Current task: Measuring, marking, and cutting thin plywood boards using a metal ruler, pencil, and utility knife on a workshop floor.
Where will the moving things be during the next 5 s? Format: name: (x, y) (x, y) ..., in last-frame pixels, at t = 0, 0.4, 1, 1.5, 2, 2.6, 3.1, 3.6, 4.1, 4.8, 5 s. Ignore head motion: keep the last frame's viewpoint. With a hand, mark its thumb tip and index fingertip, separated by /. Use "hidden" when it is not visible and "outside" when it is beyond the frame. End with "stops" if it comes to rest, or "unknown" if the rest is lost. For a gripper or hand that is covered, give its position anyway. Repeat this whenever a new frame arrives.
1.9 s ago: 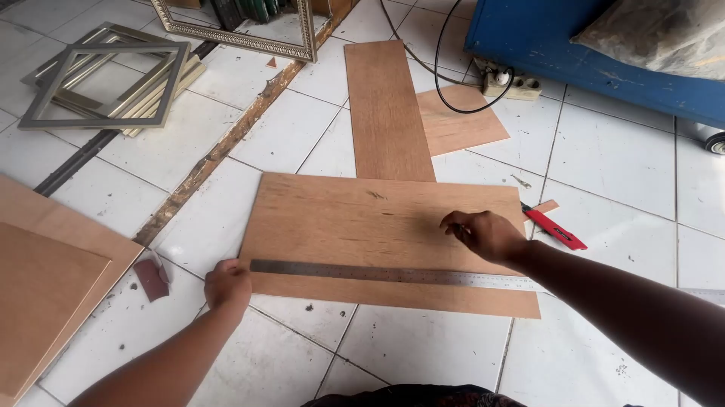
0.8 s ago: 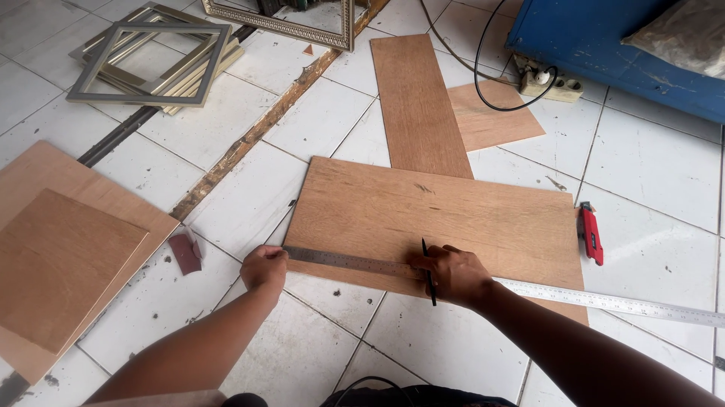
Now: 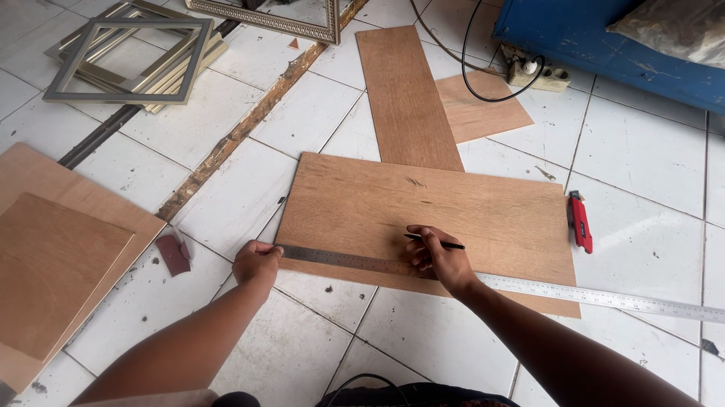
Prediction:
wide rectangular plywood board: (428, 230) (423, 226) (423, 226) (423, 226) (423, 226) (423, 226) (423, 226) (422, 229) (427, 241) (421, 267) (420, 264)
long metal ruler: (498, 283) (496, 283) (494, 284) (494, 286) (496, 285) (493, 285) (496, 286) (507, 199) (504, 209) (497, 222) (494, 222)
black pencil: (435, 241) (432, 240) (420, 239) (417, 243) (416, 244) (477, 258) (493, 281) (507, 199) (516, 211) (494, 225) (492, 223)
left hand: (279, 253)/(274, 252) (283, 248)/(274, 251) (286, 247)/(273, 254) (283, 243)/(270, 253) (283, 242)/(271, 253) (279, 242)/(267, 249) (363, 305)/(368, 285) (298, 218)/(281, 205) (292, 231)/(287, 200) (297, 207)/(284, 207) (303, 202)/(286, 205)
right hand: (425, 231)/(407, 231) (405, 242)/(403, 255) (399, 244)/(396, 249) (396, 253)/(396, 262) (396, 252)/(395, 262) (468, 261)/(463, 266) (481, 288)/(477, 275) (494, 196)/(487, 196) (499, 219)/(498, 207) (480, 230)/(475, 220) (473, 229)/(469, 213)

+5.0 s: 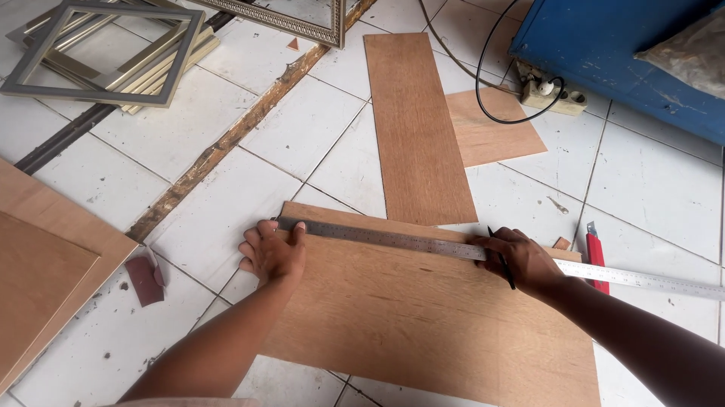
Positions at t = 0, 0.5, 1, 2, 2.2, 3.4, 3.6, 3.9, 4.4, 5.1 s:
wide rectangular plywood board: (426, 308) (424, 299) (421, 296) (424, 305) (433, 310) (347, 243) (349, 248) (370, 228) stops
long metal ruler: (504, 258) (484, 252) (479, 253) (501, 258) (503, 263) (348, 257) (339, 262) (339, 262) (339, 262) (367, 276)
black pencil: (502, 258) (457, 219) (415, 190) (470, 247) (508, 272) (373, 257) (426, 261) (446, 263) stops
red utility knife: (596, 257) (596, 257) (596, 257) (596, 257) (596, 257) (596, 257) (596, 257) (575, 258) (424, 270) (410, 310)
left hand: (297, 226)/(277, 228) (309, 221)/(279, 224) (308, 221)/(278, 224) (299, 235)/(273, 229) (289, 259)/(257, 255) (248, 282)/(213, 269) (302, 294)/(279, 262) (341, 299)/(328, 264) (284, 305)/(264, 274) (275, 293)/(246, 268)
right hand: (481, 265)/(477, 246) (437, 218)/(428, 229) (398, 217)/(400, 223) (454, 249)/(454, 239) (483, 275)/(481, 255) (374, 243)/(369, 231) (423, 264)/(425, 239) (598, 269)/(580, 232) (427, 291)/(430, 286) (416, 341)/(418, 317)

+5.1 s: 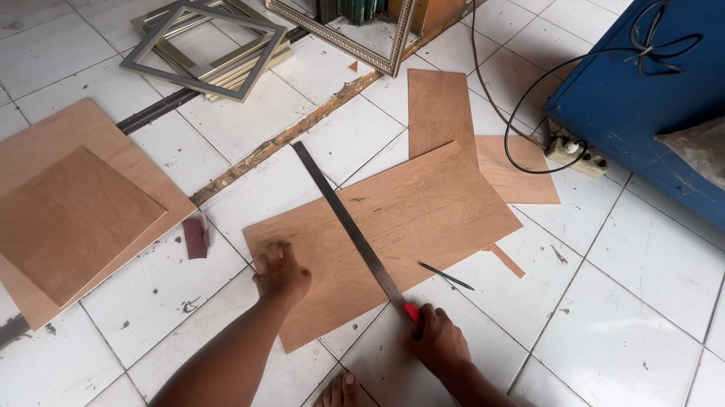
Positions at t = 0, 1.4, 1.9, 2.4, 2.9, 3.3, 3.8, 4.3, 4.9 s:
red utility knife: (413, 314) (398, 310) stops
left hand: (303, 272)/(284, 245) (369, 263)/(352, 222) (369, 266)/(350, 222) (370, 269)/(350, 222) (371, 268)/(350, 219) (371, 264)/(351, 218) stops
right hand: (413, 340)/(419, 321) (393, 334)/(400, 303) (390, 334)/(398, 300) (392, 334)/(399, 298) (394, 334)/(400, 303) stops

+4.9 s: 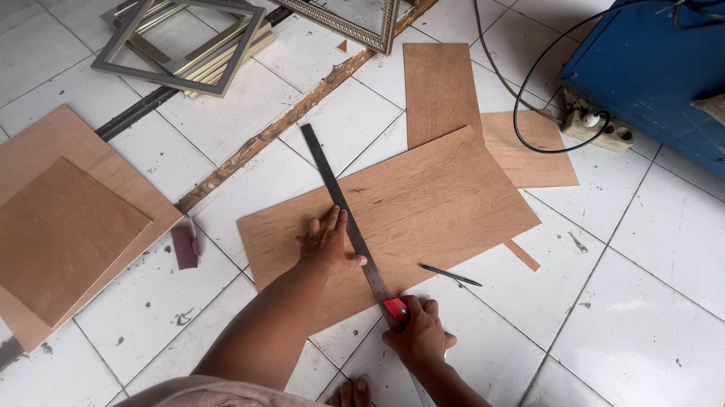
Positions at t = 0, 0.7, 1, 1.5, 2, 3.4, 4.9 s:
long metal ruler: (370, 270) (370, 269) (369, 269) (364, 262) (360, 251) (357, 251) (456, 199)
red utility knife: (397, 310) (395, 311) (396, 312) (414, 252) (377, 198) (365, 220) (464, 184)
left hand: (364, 259)/(342, 210) (365, 262)/(341, 209) (365, 266)/(339, 208) (364, 269)/(338, 212) (364, 265)/(338, 211) (355, 264)/(335, 211) (264, 263)/(259, 248)
right hand: (391, 337)/(398, 305) (388, 335)/(398, 303) (390, 338)/(398, 305) (413, 238)/(412, 257) (372, 208)/(370, 203) (359, 234)/(368, 241) (460, 202)/(471, 199)

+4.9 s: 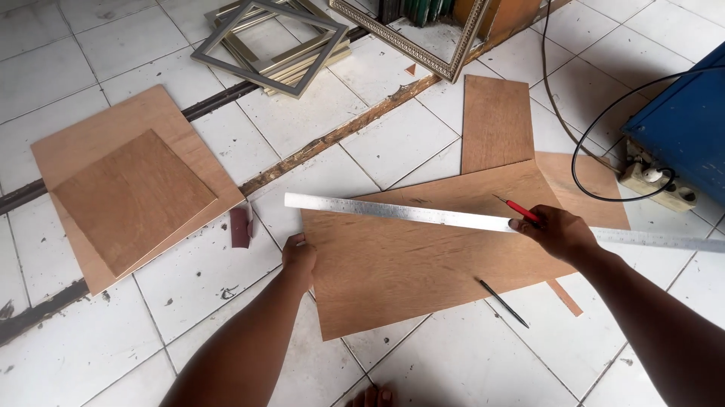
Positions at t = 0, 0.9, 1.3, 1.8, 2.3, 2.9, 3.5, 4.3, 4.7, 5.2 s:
wide rectangular plywood board: (439, 245) (424, 318) (412, 308) (419, 307) (419, 307) (417, 315) (423, 319) (416, 311) (424, 304) (433, 304)
long metal ruler: (510, 225) (491, 265) (507, 268) (494, 262) (498, 267) (484, 264) (486, 268) (478, 283) (492, 349) (486, 357)
black pencil: (503, 303) hidden hidden outside (521, 346) (508, 272) (506, 277) (517, 297) (535, 366) (528, 375)
red utility knife: (522, 211) (487, 252) (473, 269) (471, 295) stops
left hand: (313, 250)/(309, 236) (289, 246)/(286, 238) (347, 257)/(341, 224) (461, 385)/(489, 373) (352, 270)/(351, 246) (295, 240)/(282, 232) (297, 242)/(282, 233) (270, 290)/(267, 287) (258, 321)/(261, 311) (271, 311)/(270, 301)
right hand: (516, 227)/(527, 227) (481, 261)/(497, 257) (467, 293)/(476, 269) outside (503, 335)/(502, 332) (495, 279)/(494, 258) (492, 281)/(489, 261) (496, 305)/(491, 282) (519, 374)/(508, 353) (510, 379)/(501, 358)

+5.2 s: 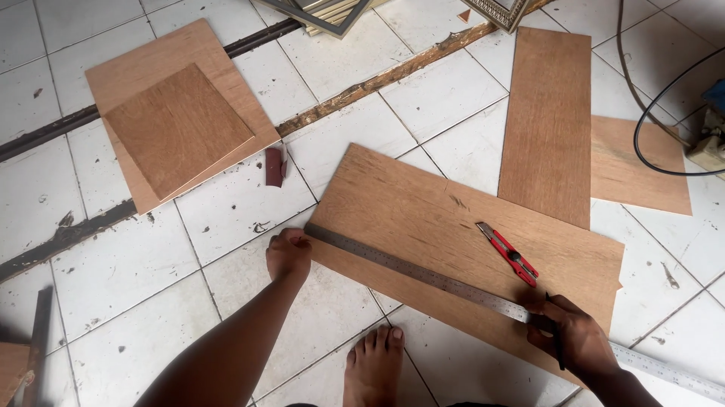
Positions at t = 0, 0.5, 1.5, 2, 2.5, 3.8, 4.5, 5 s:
wide rectangular plywood board: (464, 258) (472, 254) (472, 254) (482, 260) (483, 239) (501, 224) stops
long metal ruler: (515, 311) (531, 323) (530, 331) (548, 308) (498, 219) (483, 240) (464, 225) (457, 227)
black pencil: (556, 335) (568, 348) (570, 353) (587, 328) (504, 234) (507, 328) (461, 316) (460, 317)
left hand: (303, 246)/(302, 237) (330, 243)/(312, 235) (346, 257)/(307, 246) (335, 257)/(312, 250) (405, 308)/(421, 257) (462, 248)/(460, 204) (427, 220)/(428, 188) (452, 238)/(451, 187)
right hand: (536, 336)/(530, 316) (545, 347)/(544, 326) (547, 353)/(543, 334) (564, 331)/(562, 307) (497, 231)/(506, 212) (493, 325)/(510, 300) (446, 314)/(465, 284) (443, 322)/(460, 285)

